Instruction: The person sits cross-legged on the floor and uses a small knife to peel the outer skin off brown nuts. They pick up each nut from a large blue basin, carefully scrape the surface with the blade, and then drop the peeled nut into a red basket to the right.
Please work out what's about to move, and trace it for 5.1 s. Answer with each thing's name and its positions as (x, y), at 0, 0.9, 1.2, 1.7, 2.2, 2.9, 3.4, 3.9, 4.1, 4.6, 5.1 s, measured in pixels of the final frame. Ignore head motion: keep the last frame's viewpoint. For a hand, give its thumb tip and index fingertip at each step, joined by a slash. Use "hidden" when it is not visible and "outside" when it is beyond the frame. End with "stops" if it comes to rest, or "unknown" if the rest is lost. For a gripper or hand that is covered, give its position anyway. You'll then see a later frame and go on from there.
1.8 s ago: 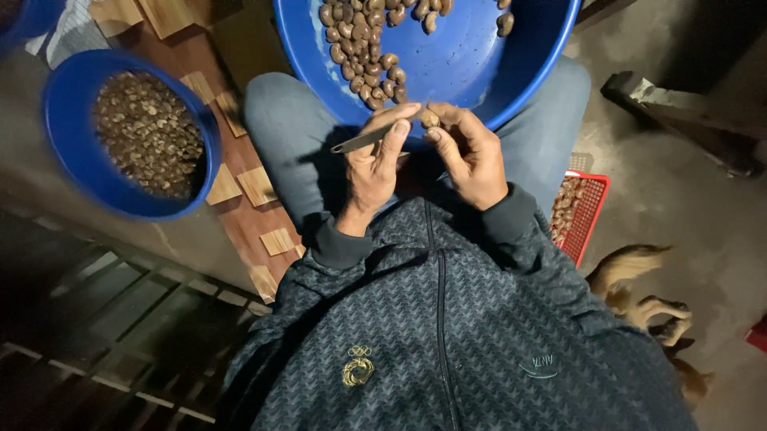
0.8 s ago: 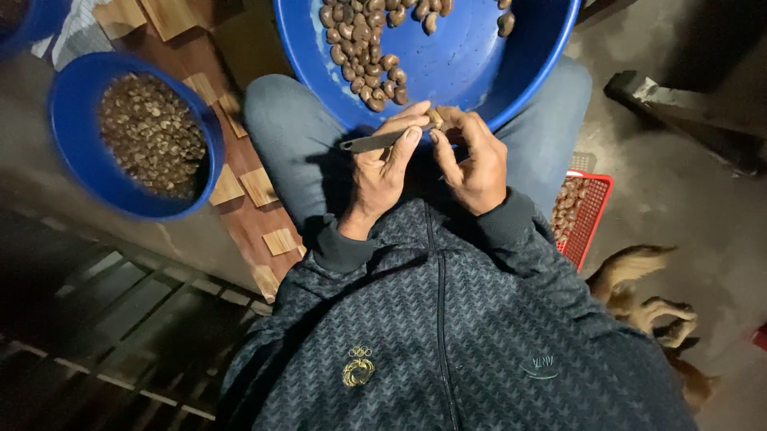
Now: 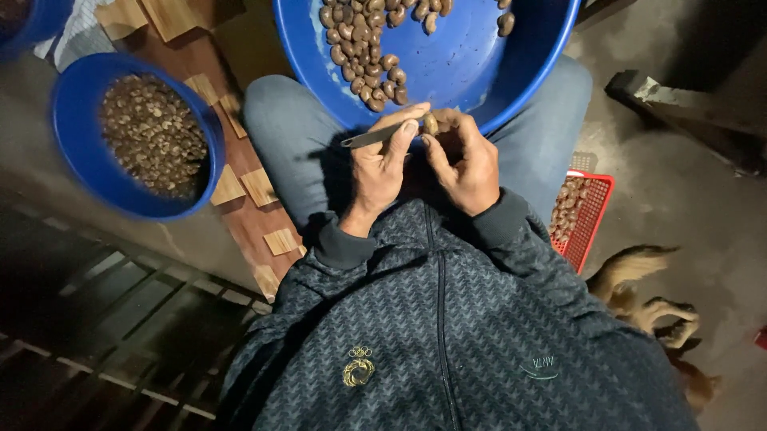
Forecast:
right hand: (428, 136)/(434, 117) (434, 137)/(429, 121) (436, 133)/(431, 112) (446, 126)/(434, 106) (448, 125)/(433, 107) (445, 131)/(438, 108) (454, 123)/(440, 108) (458, 122)/(439, 111) (456, 123)/(439, 112) (447, 131)/(442, 110) (441, 136)/(441, 109)

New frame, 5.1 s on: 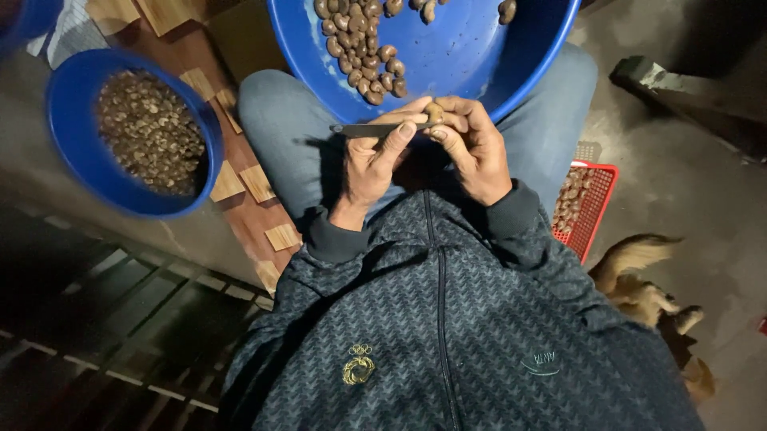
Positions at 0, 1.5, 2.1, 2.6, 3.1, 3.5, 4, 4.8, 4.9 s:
left hand: (411, 126)/(425, 120) (418, 124)/(432, 117) (400, 114)/(415, 104) (409, 117)/(421, 111) (408, 119)/(420, 112) (411, 121)/(422, 113) (414, 125)/(426, 114) (405, 116)/(415, 111) (401, 115)/(410, 107)
right hand: (438, 129)/(439, 101) (434, 130)/(442, 111) (434, 126)/(442, 108) (438, 123)/(443, 106) (432, 127)/(434, 106) (433, 129)/(432, 106) (438, 127)/(437, 106) (424, 135)/(429, 112) (420, 135)/(425, 112)

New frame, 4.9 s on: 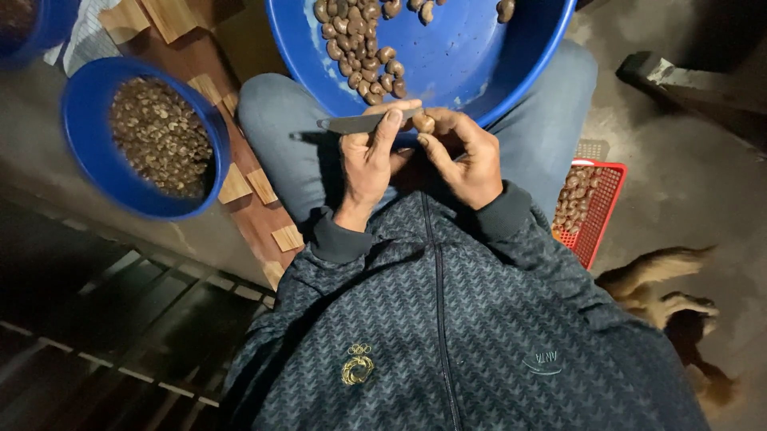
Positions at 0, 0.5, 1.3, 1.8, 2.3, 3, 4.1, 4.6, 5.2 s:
small metal knife: (363, 122) (365, 121) (376, 135) (382, 135) (368, 123) (352, 120) (321, 119) (354, 124) (355, 129)
light brown cashew nut: (423, 122) (426, 120) (431, 120) (433, 118) (482, 98) hidden hidden hidden hidden
brown cashew nut: (398, 89) (398, 89) (398, 89) (398, 89) (398, 89) (398, 89) hidden (417, 111) (412, 112)
left hand: (400, 115)/(409, 107) (398, 113)/(411, 110) (412, 125)/(424, 118) (418, 127)/(429, 119) (401, 115)/(411, 105) (388, 111)/(397, 100) (343, 107)/(354, 86) (380, 106)/(391, 90) (378, 115)/(393, 101)
right hand: (419, 134)/(424, 111) (427, 133)/(429, 115) (429, 131)/(433, 112) (433, 128)/(438, 113) (476, 121)/(485, 107) (617, 186)/(639, 180) (404, 91)/(406, 68) (421, 111)/(426, 107) (418, 118)/(413, 96)

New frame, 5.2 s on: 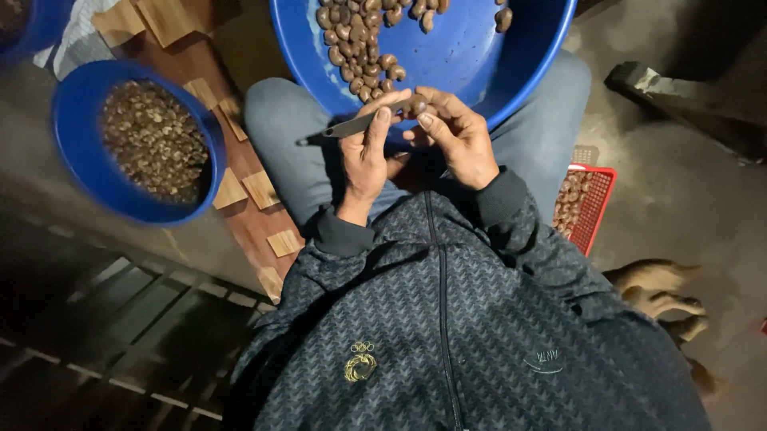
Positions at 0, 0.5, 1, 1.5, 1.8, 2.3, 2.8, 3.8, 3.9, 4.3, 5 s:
small metal knife: (361, 122) (366, 122) (367, 124) (374, 132) (368, 129) (365, 126) (369, 126) (369, 124) (373, 125) stops
left hand: (384, 108)/(398, 95) (387, 110)/(402, 99) (394, 113)/(407, 100) (404, 120)/(418, 109) (398, 117)/(411, 104) (389, 111)/(401, 97) (396, 114)/(408, 100) (397, 113)/(410, 103) (400, 117)/(412, 107) (403, 117)/(416, 108) (406, 118)/(418, 112)
right hand: (422, 113)/(417, 91) (424, 115)/(419, 98) (420, 122)/(420, 94) (430, 115)/(428, 91) (421, 122)/(423, 95) (424, 119)/(425, 97) (427, 121)/(429, 95) (417, 127)/(419, 102) stops

